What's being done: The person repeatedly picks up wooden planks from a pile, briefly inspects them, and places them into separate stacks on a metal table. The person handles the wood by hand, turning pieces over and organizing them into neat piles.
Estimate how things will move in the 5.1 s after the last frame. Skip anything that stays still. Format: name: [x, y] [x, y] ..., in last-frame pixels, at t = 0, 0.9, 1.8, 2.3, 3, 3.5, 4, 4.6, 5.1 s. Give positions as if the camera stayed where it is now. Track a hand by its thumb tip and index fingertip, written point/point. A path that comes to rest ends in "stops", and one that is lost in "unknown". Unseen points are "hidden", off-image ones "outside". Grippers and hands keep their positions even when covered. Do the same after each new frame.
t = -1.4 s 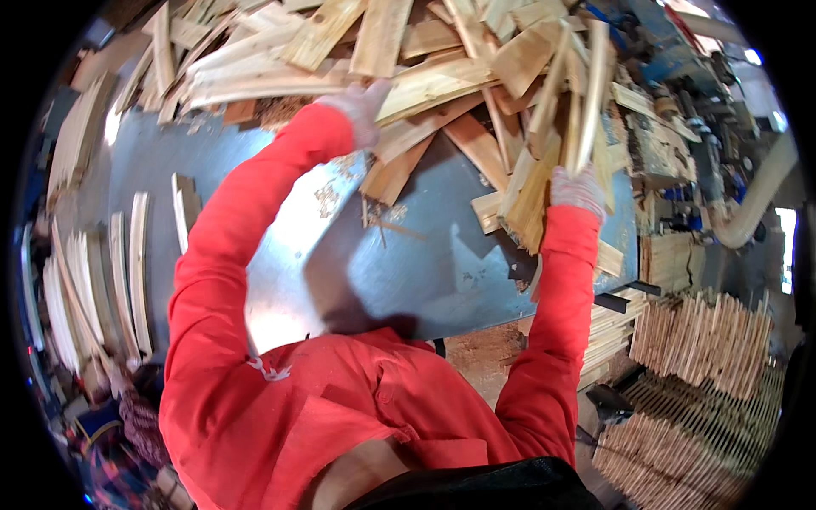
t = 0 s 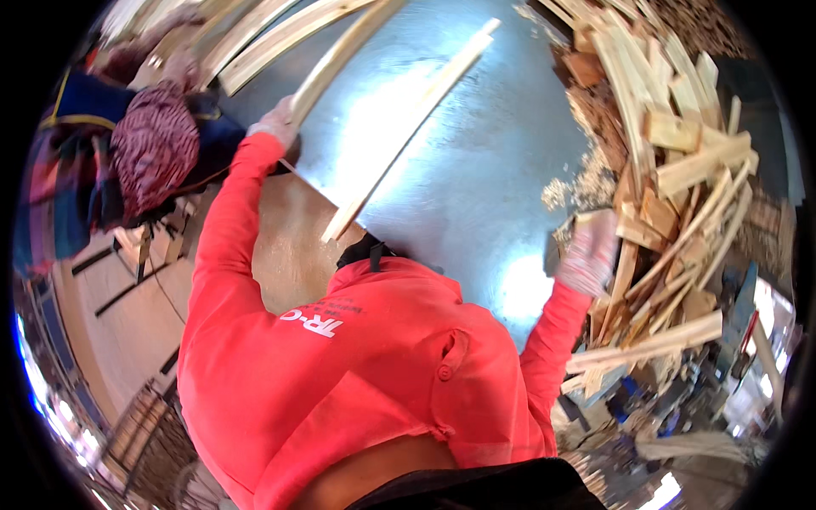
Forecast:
wooden plank: [338, 57] [346, 82] [346, 82] [346, 82] hidden hidden hidden hidden hidden
pale wooden plank: [414, 127] [414, 127] [414, 127] [414, 127] [402, 128] [449, 88] [504, 37] hidden hidden
yellowish wooden plank: hidden [602, 292] [478, 149] [445, 151] [460, 155] [440, 94] hidden hidden hidden
pale knotted wooden plank: hidden [651, 335] [535, 202] [497, 184] [465, 172] [441, 102] [430, 34] [430, 34] hidden
brownish wooden plank: [701, 206] [701, 206] [701, 206] [701, 206] [701, 206] [701, 206] [701, 206] [670, 241] [524, 126]
pair of wooden planks: hidden hidden hidden hidden hidden hidden [628, 300] [561, 274] [562, 171]
left hand: [291, 123]/[291, 96] [624, 323]/[613, 333] [467, 200]/[460, 236] [423, 206]/[400, 184] [386, 174]/[366, 154] [370, 217]/[358, 177] [693, 256]/[692, 211] [632, 266]/[633, 242] [464, 191]/[468, 167]
right hand: [582, 230]/[606, 216] [588, 347]/[624, 365] [556, 226]/[544, 211] [506, 171]/[511, 176] [466, 150]/[475, 149] [615, 201]/[643, 202] [649, 313]/[639, 305] [568, 282]/[576, 276] [535, 209]/[537, 195]

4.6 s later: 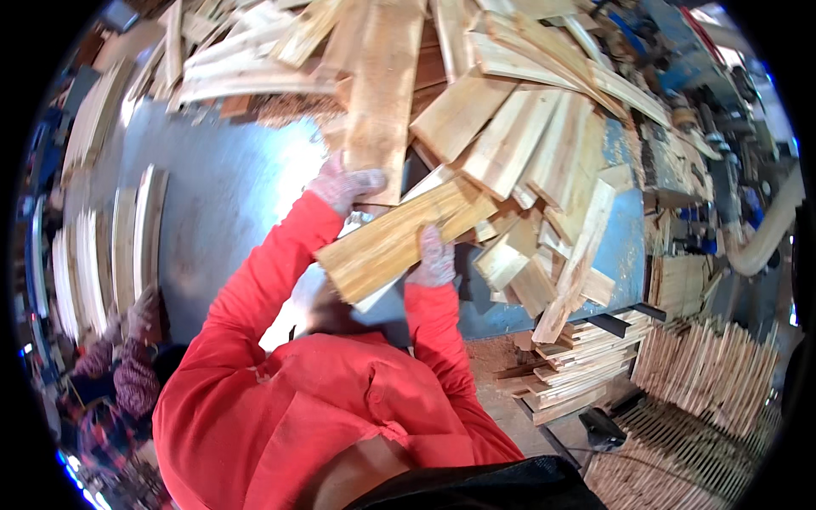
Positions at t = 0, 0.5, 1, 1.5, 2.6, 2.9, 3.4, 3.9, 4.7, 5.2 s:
brownish wooden plank: [383, 96] [211, 213] [223, 264] [239, 235] [175, 271] [162, 255] [161, 264] [161, 264] [161, 264] hidden
pair of wooden planks: [405, 238] [284, 183] [289, 221] [277, 227] [183, 263] [174, 249] stops
light wooden plank: hidden hidden hidden hidden [403, 26] [403, 26] [405, 14] [343, 94] [204, 182] [142, 193]
knotted wooden plank: hidden hidden hidden hidden [385, 121] [385, 121] [388, 124] [392, 163] [281, 267] [258, 244]
left hand: [378, 173]/[372, 149] [218, 291]/[226, 267] [227, 313]/[229, 294] [248, 314]/[246, 308] [206, 355]/[177, 341] [195, 325]/[165, 309] [392, 54]/[367, 44] [322, 126]/[332, 110] [181, 268]/[194, 244] [135, 212]/[128, 211]
right hand: [417, 238]/[426, 221] [280, 239]/[293, 220] [282, 287]/[301, 238] [265, 297]/[283, 256] [358, 164]/[375, 153] [418, 97]/[423, 117] [424, 100]/[422, 109] [416, 142]/[404, 143] [317, 310]/[325, 288] [301, 303]/[319, 278]

